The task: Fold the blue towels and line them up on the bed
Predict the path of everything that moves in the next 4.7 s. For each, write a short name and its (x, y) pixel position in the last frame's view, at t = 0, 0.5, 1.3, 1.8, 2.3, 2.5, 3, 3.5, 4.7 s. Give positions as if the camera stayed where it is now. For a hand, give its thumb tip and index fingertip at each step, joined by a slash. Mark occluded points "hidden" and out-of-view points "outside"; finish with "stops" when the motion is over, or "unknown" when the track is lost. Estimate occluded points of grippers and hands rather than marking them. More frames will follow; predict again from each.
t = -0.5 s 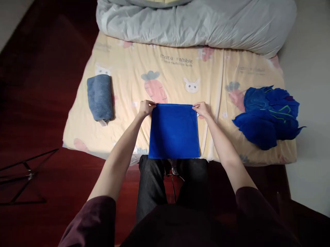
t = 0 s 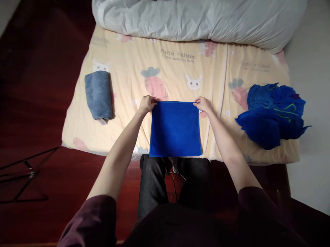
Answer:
blue towel: (176, 128) (175, 126) (174, 127) (176, 132) (176, 132) (176, 130) (176, 134) stops
left hand: (156, 104)/(157, 102) (171, 109)/(169, 100) (169, 142)/(167, 129) (155, 165)/(151, 152) (151, 161)/(154, 151) (150, 159)/(154, 150) (149, 157)/(153, 150) (148, 158)/(151, 153) (149, 149)/(151, 150)
right hand: (194, 104)/(194, 102) (181, 112)/(181, 103) (175, 142)/(173, 131) (203, 161)/(201, 151) (201, 160)/(198, 152) (201, 158)/(198, 150) (199, 158)/(196, 152) (199, 160)/(193, 157) (196, 153)/(198, 147)

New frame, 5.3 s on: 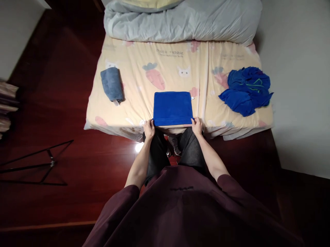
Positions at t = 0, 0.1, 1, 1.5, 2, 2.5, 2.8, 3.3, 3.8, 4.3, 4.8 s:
left hand: (152, 120)/(154, 121) (152, 120)/(154, 121) (153, 120)/(154, 121) (159, 124)/(158, 120) (158, 126)/(160, 119) (154, 126)/(159, 118) (154, 125)/(157, 118) (153, 123)/(155, 118) (152, 119)/(152, 118) stops
right hand: (192, 118)/(192, 119) (192, 118)/(192, 119) (192, 117)/(192, 119) (191, 118)/(192, 119) (193, 118)/(192, 117) (187, 123)/(187, 117) (193, 123)/(189, 116) (194, 120)/(191, 116) stops

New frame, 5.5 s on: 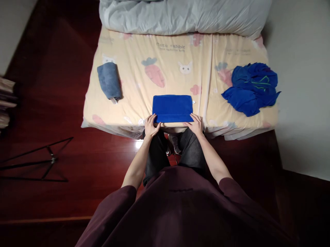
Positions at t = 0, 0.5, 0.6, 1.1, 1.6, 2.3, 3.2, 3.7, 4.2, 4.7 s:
blue towel: (173, 109) (173, 108) (173, 108) (172, 111) (171, 114) (172, 114) (171, 113) (172, 113) (172, 114) (173, 117)
left hand: (160, 123)/(157, 115) (154, 123)/(157, 117) (154, 123)/(156, 117) (152, 119)/(151, 117) (150, 118)/(149, 116) (151, 118)/(149, 117) (161, 123)/(159, 116) (154, 124)/(156, 115) (152, 120)/(151, 115) (152, 118)/(152, 115)
right hand: (187, 121)/(189, 115) (193, 121)/(189, 115) (193, 121)/(189, 115) (192, 119)/(192, 116) (192, 117)/(192, 115) (191, 117)/(192, 116) (188, 120)/(187, 116) (191, 121)/(188, 115) (193, 119)/(191, 115) (194, 116)/(194, 113)

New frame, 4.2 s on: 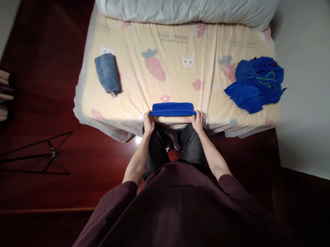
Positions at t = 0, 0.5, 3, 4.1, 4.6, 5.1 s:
blue towel: (173, 110) (174, 112) (177, 109) (100, 76) (98, 77) (101, 77)
left hand: (152, 115)/(152, 111) (152, 114)/(152, 110) (171, 100)/(169, 101) (109, 77)/(102, 75) (107, 97)/(105, 86) (123, 93)/(112, 88)
right hand: (194, 115)/(193, 111) (195, 112)/(196, 109) (196, 119)/(195, 114) (95, 88)/(101, 81) (85, 79)/(96, 78) (82, 80)/(89, 69)

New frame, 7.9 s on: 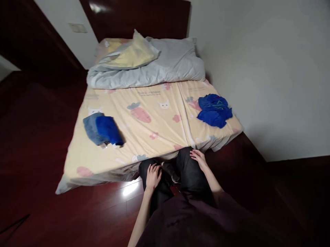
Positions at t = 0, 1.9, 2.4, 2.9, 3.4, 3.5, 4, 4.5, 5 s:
blue towel: hidden (238, 102) (230, 102) (204, 198) (197, 191) (194, 192) (178, 194) (154, 206) (147, 210)
left hand: (161, 169)/(163, 167) (164, 177)/(165, 176) (173, 173)/(169, 167) (203, 193)/(199, 190) (160, 199)/(166, 189) (150, 201)/(157, 189) (137, 207)/(141, 205) unknown
right hand: (193, 152)/(193, 151) (266, 68)/(256, 72) (248, 81)/(238, 82) (202, 190)/(205, 191) (217, 193)/(221, 193) (218, 192)/(223, 191) (206, 185)/(209, 187) (209, 199)/(205, 201) (210, 180)/(210, 182)

